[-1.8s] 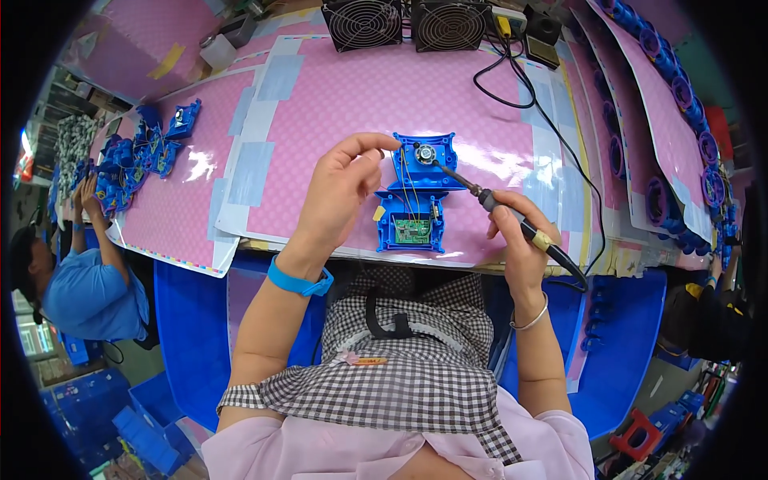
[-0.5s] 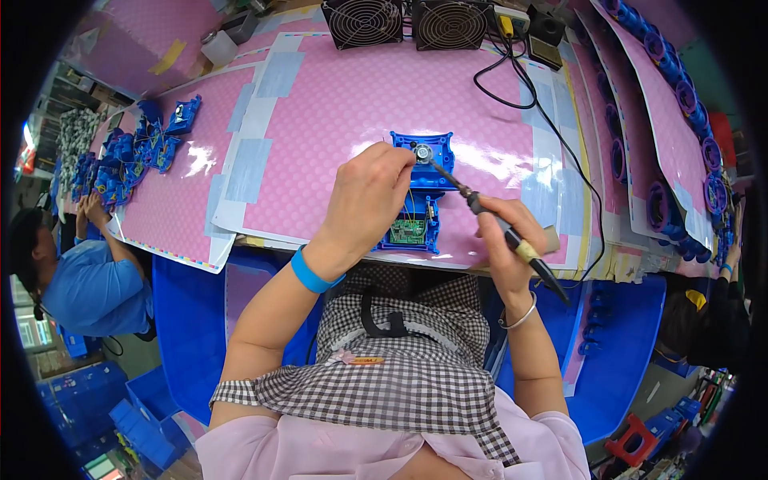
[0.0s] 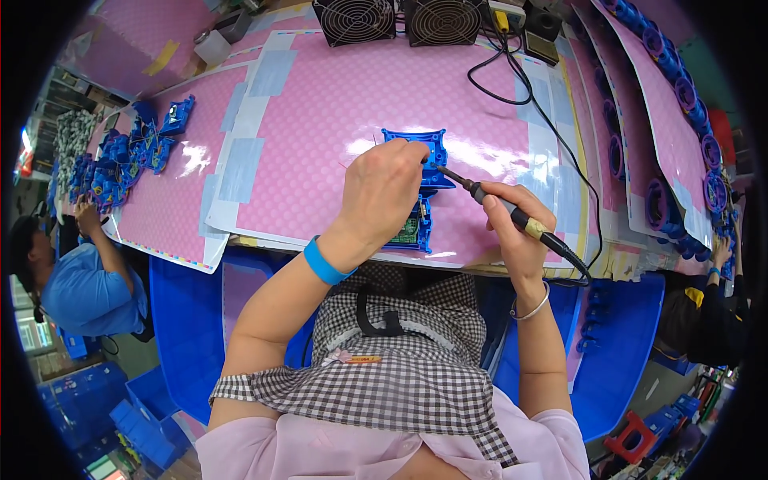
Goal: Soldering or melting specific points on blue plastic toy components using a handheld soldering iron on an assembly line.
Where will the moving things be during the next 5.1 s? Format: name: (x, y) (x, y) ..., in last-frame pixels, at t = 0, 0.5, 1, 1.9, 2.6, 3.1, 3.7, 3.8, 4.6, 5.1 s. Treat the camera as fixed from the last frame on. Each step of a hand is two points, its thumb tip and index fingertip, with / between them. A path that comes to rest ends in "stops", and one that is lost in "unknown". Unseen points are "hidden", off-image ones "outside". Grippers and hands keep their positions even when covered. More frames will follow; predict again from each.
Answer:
soldering iron: (502, 206) (505, 207) (506, 206) (505, 207) (519, 207) (523, 202) (491, 205) (489, 203) (534, 203) (598, 209)
left hand: (418, 165)/(420, 155) (383, 144)/(385, 135) (387, 154)/(374, 152) (417, 172)/(414, 164) (417, 173)/(414, 166) (412, 164)/(411, 160) (401, 169)/(398, 160) (401, 168)/(399, 160) (402, 167)/(400, 160) (407, 172)/(399, 166)
right hand: (486, 201)/(485, 187) (492, 199)/(489, 184) (492, 199)/(489, 183) (490, 200)/(490, 184) (508, 201)/(508, 186) (508, 203)/(515, 185) (475, 199)/(477, 186) (471, 199)/(473, 186) (519, 197)/(521, 180) (597, 205)/(591, 184)

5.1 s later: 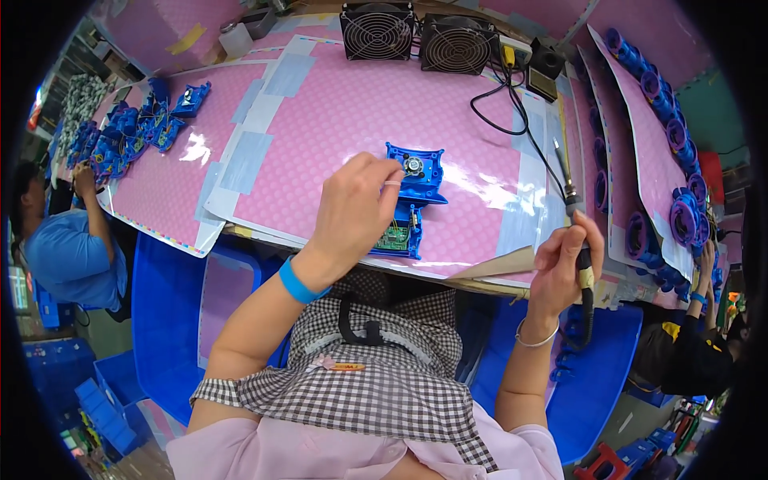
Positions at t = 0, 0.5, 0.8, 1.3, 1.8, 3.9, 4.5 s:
soldering iron: (578, 230) (596, 216) (616, 255) (681, 276) (665, 221) (480, 232) (478, 229)
blue two-part toy housing: (409, 199) (249, 177) (141, 185) (138, 179) (134, 172) stops
blue two-part toy housing: (688, 218) (688, 218) (688, 218) (691, 219) (655, 168) (406, 196) (406, 196)
left hand: (406, 184)/(399, 178) (252, 192)/(257, 182) (138, 188)/(140, 190) (122, 159)/(134, 165) (275, 174)/(275, 200) (381, 171)/(390, 165) (387, 176)/(393, 170)
right hand: (577, 227)/(573, 208) (598, 211)/(591, 194) (617, 244)/(615, 230) (684, 243)/(698, 249) (660, 201)/(672, 195) (465, 224)/(465, 209) (462, 218)/(465, 203)

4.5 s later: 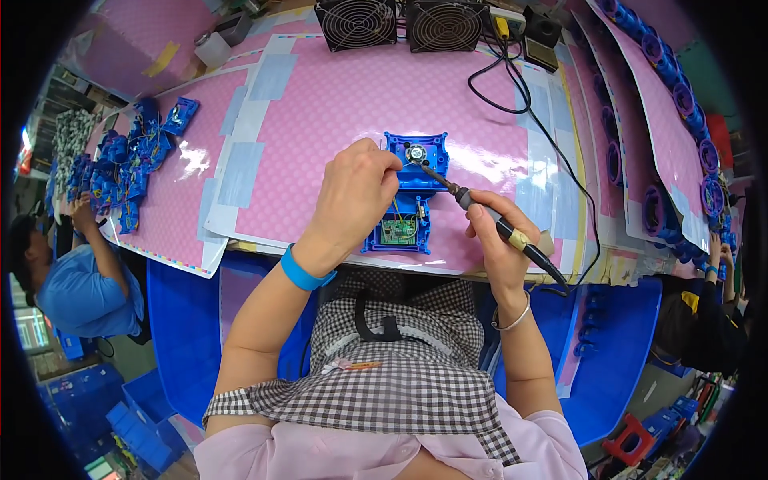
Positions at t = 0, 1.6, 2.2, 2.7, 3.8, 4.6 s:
soldering iron: (490, 218) hidden (507, 211) (509, 211) (519, 214) (504, 212)
left hand: (387, 172)/(392, 164) (387, 159)/(379, 149) (419, 169)/(417, 163) (421, 176)/(418, 170) (422, 175)/(417, 169) (397, 170)/(394, 162)

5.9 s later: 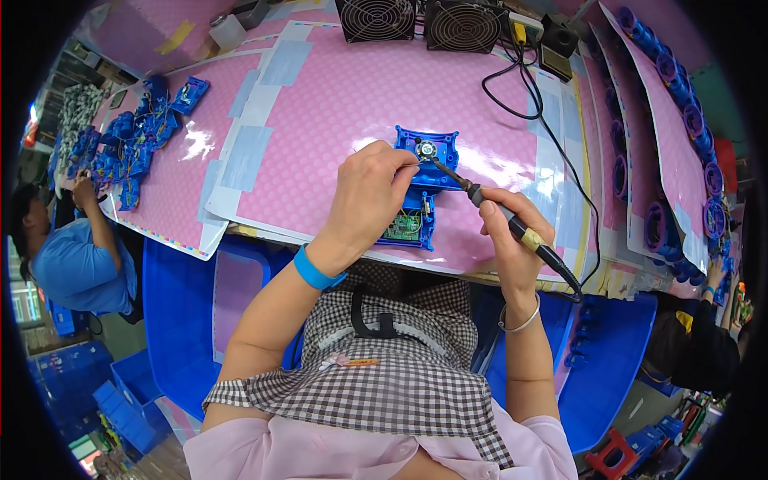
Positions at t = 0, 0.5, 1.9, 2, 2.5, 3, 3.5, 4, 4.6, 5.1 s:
soldering iron: (499, 212) (498, 212) (603, 229) (617, 246) (685, 268) (706, 242) (520, 154) (524, 177) (521, 207) (501, 220)
blue two-part toy housing: (420, 190) (420, 190) (306, 161) (206, 165) (156, 174) stops
blue two-part toy housing: (714, 220) (714, 220) (714, 220) (714, 220) (714, 220) (701, 191) (456, 172) (443, 190) (416, 192) (416, 192)
left hand: (412, 168)/(410, 159) (412, 168)/(410, 160) (309, 186)/(304, 180) (215, 180)/(211, 175) (192, 160)/(193, 181) (234, 156)/(239, 189) (344, 187)/(347, 197) (428, 233)/(392, 230) (360, 195)/(337, 198) (392, 169)/(396, 161)
right hand: (483, 207)/(484, 194) (483, 205)/(483, 189) (597, 223)/(601, 197) (618, 239)/(620, 215) (683, 248)/(685, 230) (699, 222)/(709, 221) (494, 159)/(498, 130) (487, 166)/(506, 155) (493, 199)/(496, 199) (487, 214)/(488, 198)

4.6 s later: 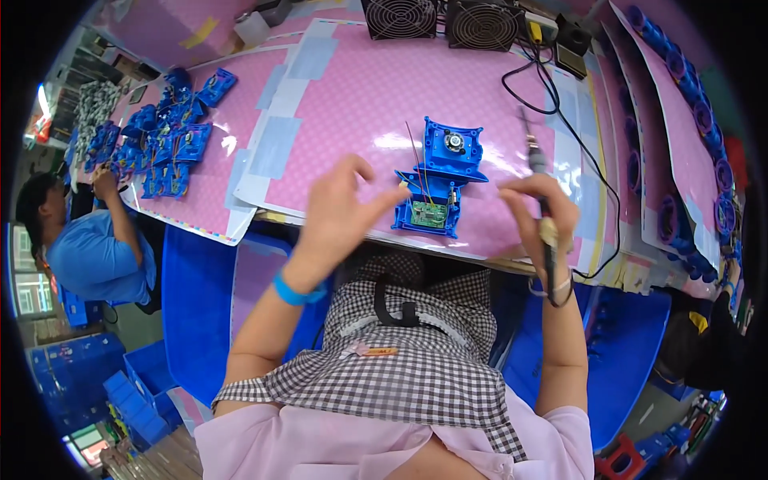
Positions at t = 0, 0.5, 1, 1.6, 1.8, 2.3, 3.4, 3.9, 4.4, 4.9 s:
soldering iron: (541, 194) (522, 208) (517, 202) (535, 201) (534, 203) (529, 202) (535, 203) (536, 205) (531, 203) (547, 208)
left hand: (389, 182)/(366, 184) (419, 158)/(423, 150) (423, 156)/(425, 147) (435, 157)/(437, 148) (448, 158)/(448, 149) (452, 156)/(454, 148) (449, 165)/(448, 157) (448, 165)/(448, 159) unknown
right hand: (514, 187)/(517, 187) (509, 201)/(510, 186) (500, 197)/(502, 182) (520, 193)/(520, 179) (521, 194)/(521, 181) (515, 193)/(517, 179) (519, 196)/(519, 182) (521, 197)/(521, 182) (517, 198)/(517, 185) (535, 199)/(534, 187)

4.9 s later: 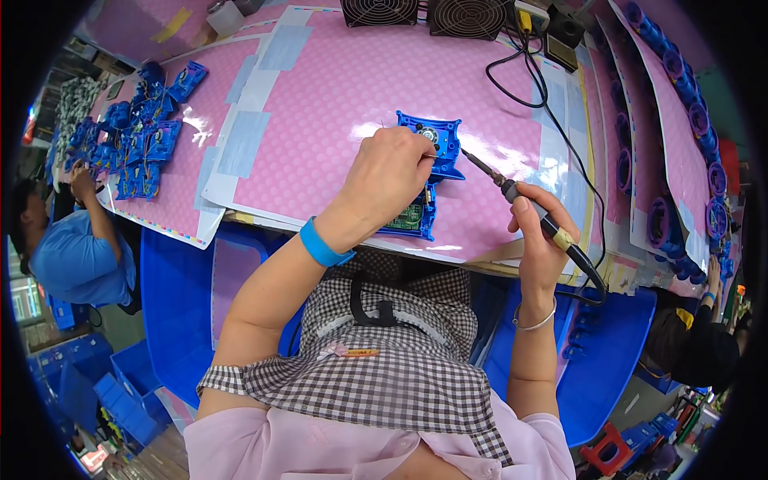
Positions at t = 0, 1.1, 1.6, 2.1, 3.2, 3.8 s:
soldering iron: (532, 209) (507, 203) (497, 197) (554, 199) (263, 124) (728, 170)
blue two-part toy housing: (431, 179) (431, 179) (431, 179) (415, 178) (254, 104) (211, 89)
left hand: (426, 158)/(425, 158) (403, 150)/(401, 140) (411, 156)/(412, 145) (422, 158)/(418, 158) (202, 189)/(225, 192) (203, 119)/(215, 108)
right hand: (518, 199)/(518, 186) (493, 194)/(494, 178) (480, 190)/(482, 176) (543, 187)/(545, 165) (244, 149)/(261, 109) (709, 111)/(719, 128)

